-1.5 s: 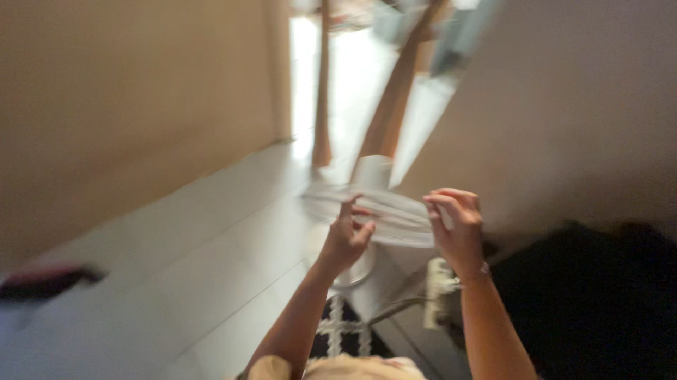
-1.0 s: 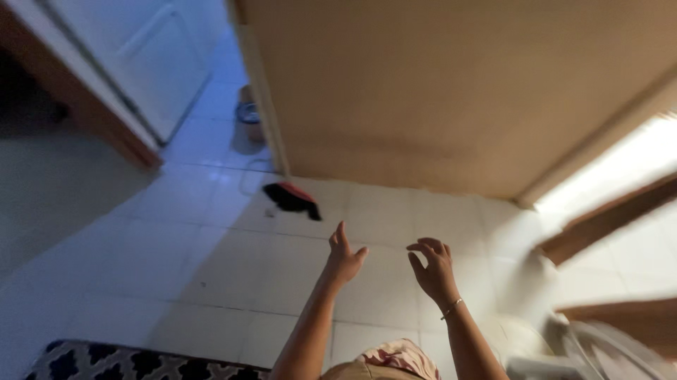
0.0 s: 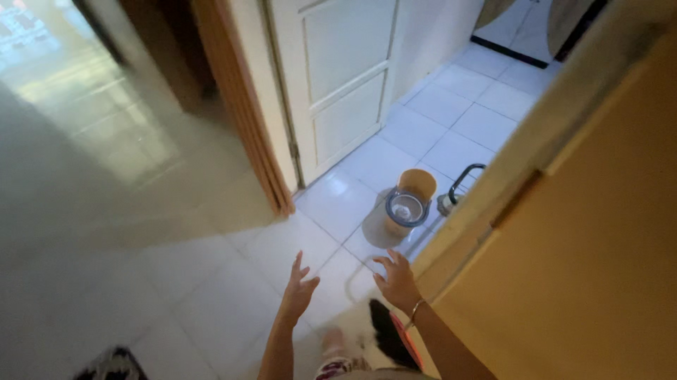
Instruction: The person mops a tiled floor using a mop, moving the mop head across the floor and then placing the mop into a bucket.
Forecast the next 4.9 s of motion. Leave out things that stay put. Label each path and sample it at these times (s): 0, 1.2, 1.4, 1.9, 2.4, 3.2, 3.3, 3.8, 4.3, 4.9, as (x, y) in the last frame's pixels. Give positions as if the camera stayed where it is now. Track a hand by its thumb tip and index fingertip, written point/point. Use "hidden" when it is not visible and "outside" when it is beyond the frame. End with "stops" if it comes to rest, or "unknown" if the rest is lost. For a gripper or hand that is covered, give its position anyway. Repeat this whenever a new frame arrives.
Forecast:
spin mop with round head and long handle: (447, 204) (447, 204) (447, 204) (498, 185) (468, 179) (483, 163) (483, 162) (461, 162) (504, 170) (471, 170)
left hand: (318, 279)/(300, 250) (374, 118)/(374, 116) (389, 117)/(392, 119) (423, 122)/(425, 125) (437, 126)/(437, 130) (457, 92)/(459, 97) (461, 89)/(463, 94) (460, 90)/(461, 96) (438, 82)/(438, 87) (460, 93)/(460, 100)
right hand: (375, 275)/(376, 258) (423, 146)/(434, 142) (458, 144)/(474, 138) (534, 137)/(566, 133) (492, 128)/(490, 135) (482, 122)/(482, 127) (480, 122)/(480, 127) (466, 102)/(466, 106) (490, 125)/(491, 129) (472, 113)/(479, 119)

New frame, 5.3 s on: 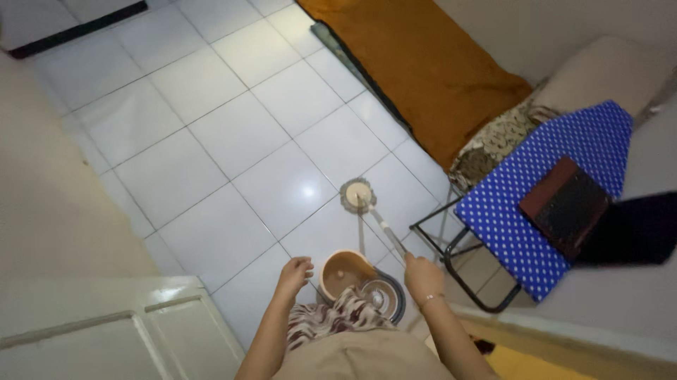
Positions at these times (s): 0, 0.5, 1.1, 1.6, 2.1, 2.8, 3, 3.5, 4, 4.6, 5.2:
spin mop with round head and long handle: (382, 224) (382, 166) (394, 205) (354, 113) (336, 79) (314, 136) (314, 133) (318, 112) (324, 119) (320, 181) (320, 154)
left hand: (307, 264)/(310, 261) (298, 259)/(300, 255) (345, 207)/(349, 207) (286, 142)/(290, 143) (257, 131)/(263, 132) (290, 125)/(296, 129) (278, 140)/(283, 143) (258, 161)/(264, 160) (254, 171)/(258, 170) (289, 182)/(291, 185) (265, 188)/(269, 188)
right hand: (413, 265)/(410, 262) (396, 214)/(396, 204) (435, 254)/(432, 239) (381, 139)/(380, 139) (350, 112)/(355, 114) (348, 171)/(352, 162) (346, 165)/(348, 156) (352, 128)/(354, 127) (343, 149)/(346, 148) (359, 230)/(355, 216) (355, 183)/(353, 181)

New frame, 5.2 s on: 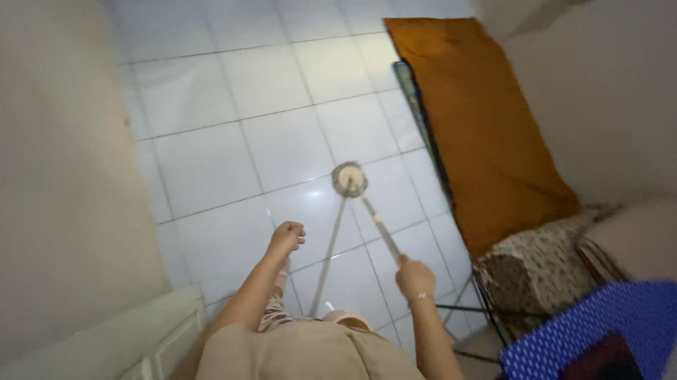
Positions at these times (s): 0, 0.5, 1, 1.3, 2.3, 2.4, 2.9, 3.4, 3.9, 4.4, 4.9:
spin mop with round head and long handle: (376, 217) (360, 160) (347, 221) (348, 257) (325, 133) (322, 129) (338, 130) (350, 59) (312, 29) (297, 94) (265, 68)
left hand: (298, 229)/(302, 228) (270, 214)/(272, 215) (301, 218)/(304, 219) (313, 245)/(315, 246) (230, 190)/(234, 191) (235, 172)/(240, 175) (250, 138)/(254, 142) (232, 121)/(237, 123) (212, 115)/(215, 121) (230, 90)/(234, 94) (184, 126)/(189, 129)
right hand: (406, 268)/(402, 261) (376, 209)/(376, 201) (377, 287)/(372, 268) (383, 326)/(383, 303) (346, 177)/(345, 170) (345, 180)/(345, 173) (362, 177)/(365, 169) (362, 94)/(363, 97) (334, 67)/(336, 65) (338, 126)/(340, 117) (298, 89)/(302, 92)

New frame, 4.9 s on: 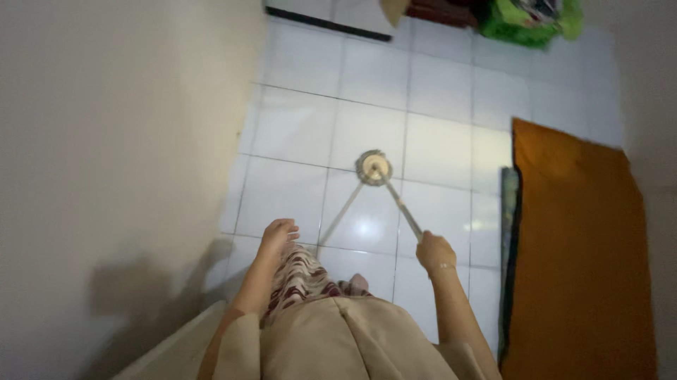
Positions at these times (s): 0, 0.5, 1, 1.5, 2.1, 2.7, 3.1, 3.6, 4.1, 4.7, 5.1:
spin mop with round head and long handle: (399, 202) (382, 165) (397, 253) (382, 207) (406, 244) (421, 251) (384, 160) (374, 195) (362, 215) (331, 167) (358, 204)
left hand: (290, 222)/(293, 222) (284, 224)/(287, 225) (322, 216)/(324, 217) (286, 243)/(288, 235) (309, 233)/(311, 231) (319, 232)/(322, 231) (287, 217)/(289, 217) (299, 193)/(298, 191) (299, 216)/(302, 214) (281, 227)/(284, 229) (322, 196)/(323, 197)
right hand: (425, 245)/(426, 246) (402, 202)/(403, 206) (442, 309)/(442, 294) (400, 257)/(398, 248) (443, 313)/(438, 294) (466, 310)/(465, 305) (407, 201)/(406, 199) (423, 247)/(419, 235) (412, 250)/(410, 241) (361, 213)/(363, 204) (413, 238)/(412, 222)

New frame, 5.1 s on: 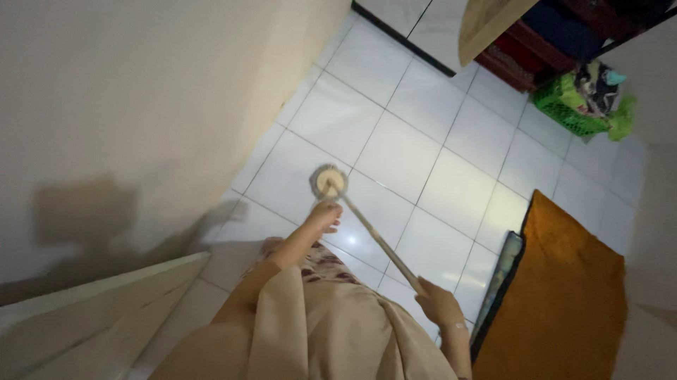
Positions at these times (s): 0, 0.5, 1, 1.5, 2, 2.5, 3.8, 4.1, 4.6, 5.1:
spin mop with round head and long handle: (373, 234) (364, 197) (328, 122) (325, 187) (331, 259) (310, 197) (328, 235) (322, 189) (333, 208) (357, 290)
left hand: (340, 210)/(340, 212) (296, 201)/(297, 203) (258, 195)/(260, 198) (298, 199)/(300, 200) (298, 221)/(298, 226) (249, 214)/(250, 217) (294, 232)/(295, 226) (270, 215)/(272, 212) (280, 221)/(283, 221) (302, 244)/(302, 246)
right hand: (417, 295)/(421, 277) (400, 241)/(404, 238) (340, 165)/(341, 162) (347, 256)/(348, 237) (357, 333)/(362, 314) (330, 244)/(330, 239) (357, 291)/(357, 283) (336, 239)/(339, 238) (351, 271)/(353, 261) (368, 346)/(369, 345)

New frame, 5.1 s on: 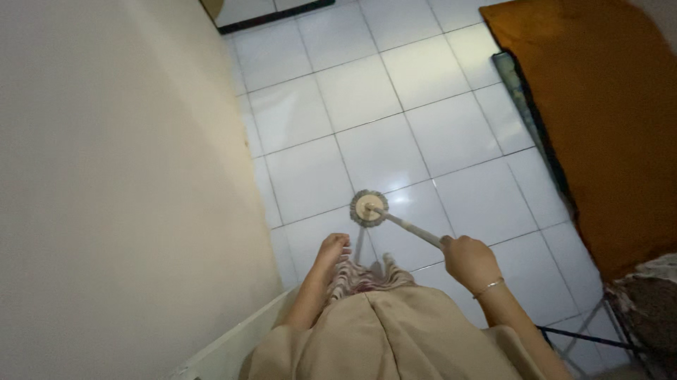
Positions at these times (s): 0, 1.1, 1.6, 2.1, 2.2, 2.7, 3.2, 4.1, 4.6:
spin mop with round head and long handle: (402, 224) (363, 178) (421, 224) (386, 180) (373, 157) (383, 171) (388, 195) (399, 202) (386, 180)
left hand: (345, 237)/(348, 238) (332, 248)/(336, 248) (372, 237)/(375, 238) (352, 221)/(355, 222) (342, 214)/(345, 215) (338, 193)/(341, 196) (339, 201)/(342, 203) (343, 202)/(346, 206) (321, 210)/(324, 212)
right hand: (449, 250)/(450, 249) (399, 223)/(394, 212) (496, 274)/(480, 256) (419, 219)/(416, 214) (400, 195)/(398, 192) (428, 221)/(421, 207) (403, 252)/(405, 241) (424, 258)/(424, 249) (405, 227)/(405, 221)

